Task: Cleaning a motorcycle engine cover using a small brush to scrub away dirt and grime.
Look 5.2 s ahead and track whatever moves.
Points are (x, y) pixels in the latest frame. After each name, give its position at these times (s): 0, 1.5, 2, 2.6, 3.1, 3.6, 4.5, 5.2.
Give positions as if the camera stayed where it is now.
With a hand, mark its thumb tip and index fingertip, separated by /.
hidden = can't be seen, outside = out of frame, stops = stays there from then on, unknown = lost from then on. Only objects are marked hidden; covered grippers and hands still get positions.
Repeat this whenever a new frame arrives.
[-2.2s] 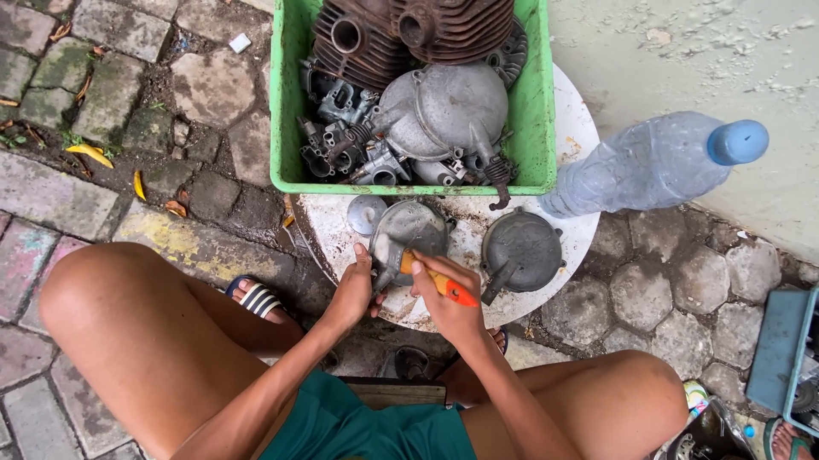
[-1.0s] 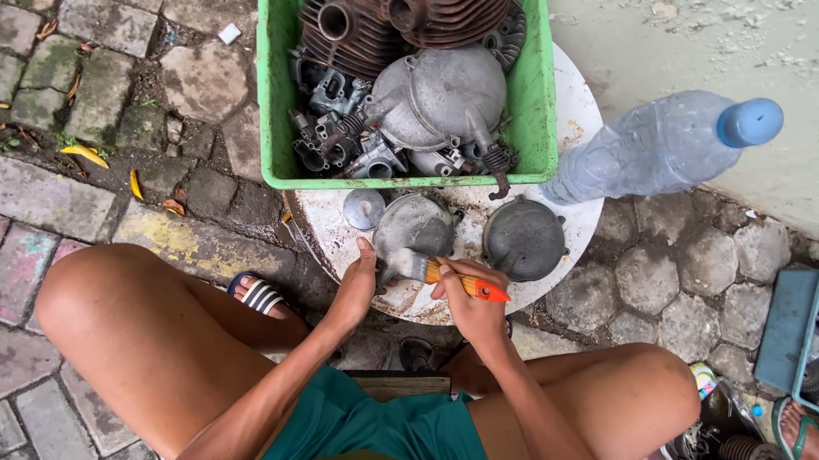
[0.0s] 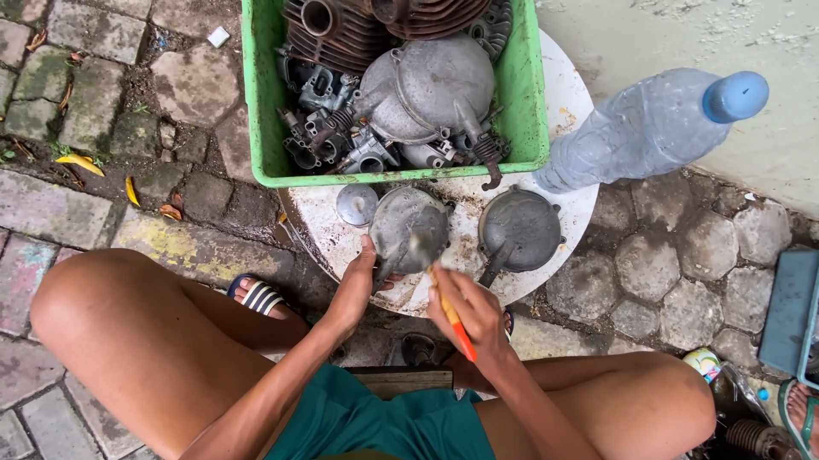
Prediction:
small brush with orange-tipped wooden handle: (444, 300) (470, 242) (454, 233) (461, 243) (441, 283) (417, 288) (438, 290) (448, 283)
right hand: (439, 294)/(436, 273) (463, 229)/(459, 222) (441, 231)/(442, 206) (451, 240)/(449, 220) (425, 278)/(424, 254) (399, 288)/(398, 264) (422, 282)/(415, 276) (429, 278)/(423, 266)

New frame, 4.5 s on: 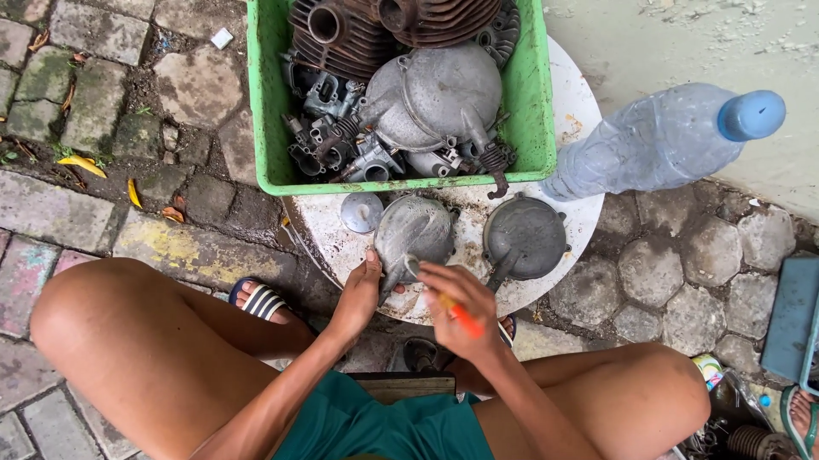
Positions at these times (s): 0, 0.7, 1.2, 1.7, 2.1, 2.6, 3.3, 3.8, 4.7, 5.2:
round grey metal engine cover: (415, 235) (416, 235) (424, 240) (427, 253) (431, 253) (422, 251) (412, 241) stops
small brush with orange-tipped wooden handle: (444, 300) (454, 295) (451, 304) (485, 255) (512, 236) (516, 239) (455, 279) (465, 292) (472, 293) (445, 324)
left hand: (371, 248)/(403, 276) (378, 250)/(400, 274) (421, 277)/(411, 272) (424, 285)/(413, 271) (423, 288)/(411, 272) (416, 287)/(405, 274) (403, 277)/(400, 279) (395, 270)/(398, 279) (380, 263)/(389, 271) (388, 259)/(379, 258)
right hand: (428, 292)/(421, 287) (436, 289)/(430, 277) (424, 304)/(417, 283) (483, 250)/(474, 240) (519, 226)/(503, 219) (523, 227)/(505, 223) (442, 270)/(444, 254) (462, 290)/(456, 279) (458, 287)/(449, 279) (432, 318)/(421, 309)

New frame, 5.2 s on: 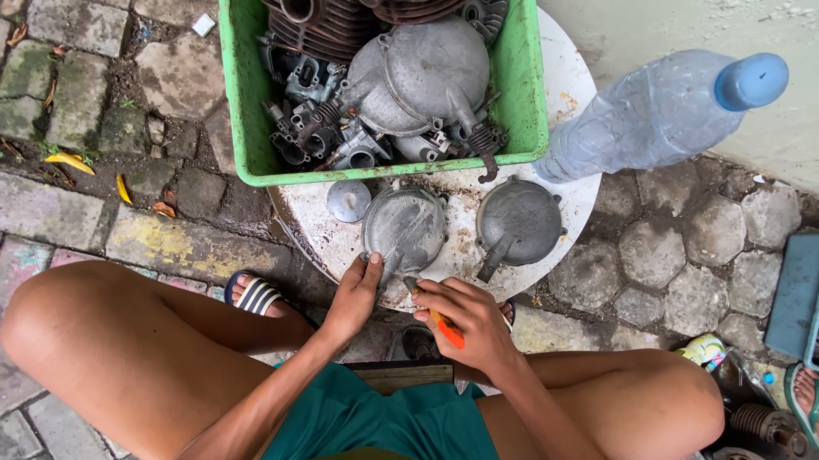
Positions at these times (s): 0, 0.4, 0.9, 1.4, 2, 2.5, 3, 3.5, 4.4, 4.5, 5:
round grey metal engine cover: (404, 229) (402, 228) (404, 227) (408, 236) (408, 243) stops
small brush with orange-tipped wooden handle: (435, 314) (429, 331) (442, 317) (486, 288) (499, 287) (495, 283) (490, 249) (467, 262) (480, 225) (483, 224) (487, 248)
left hand: (377, 249)/(369, 248) (378, 253)/(381, 255) (388, 253)/(393, 258) (406, 271)/(405, 280) (400, 289)/(413, 307) (403, 301)/(392, 292) stops
right hand: (421, 309)/(409, 299) (411, 327)/(408, 311) (427, 311)/(423, 305) (474, 277)/(466, 270) (487, 278)/(479, 270) (477, 275)/(469, 265) (474, 243)/(468, 235) (450, 256)/(446, 247) (460, 221)/(457, 215) (467, 219)/(462, 214) (472, 239)/(464, 242)

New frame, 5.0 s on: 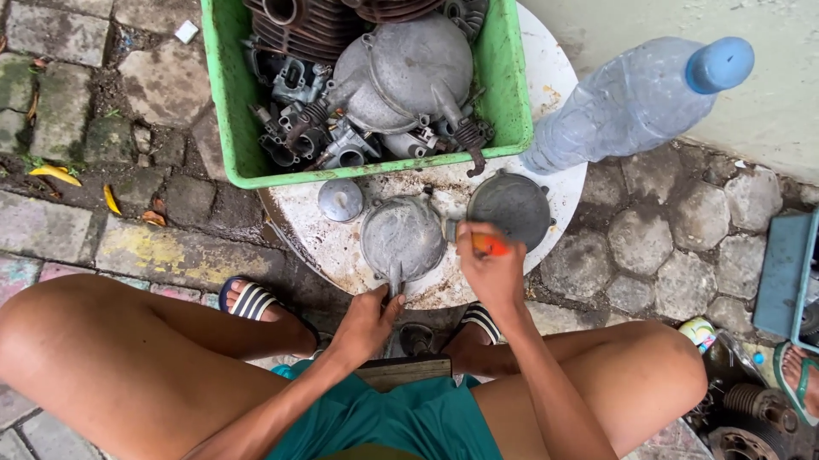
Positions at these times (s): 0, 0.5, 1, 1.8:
small brush with orange-tipped wooden handle: (475, 239) (470, 275) (422, 281) (401, 273)
left hand: (401, 297)/(388, 289) (399, 299)/(386, 292) (399, 298)/(389, 291) (397, 303)/(392, 312)
right hand: (460, 231)/(453, 234) (464, 263)/(455, 267) (402, 274)/(390, 265) (400, 264)/(388, 263)

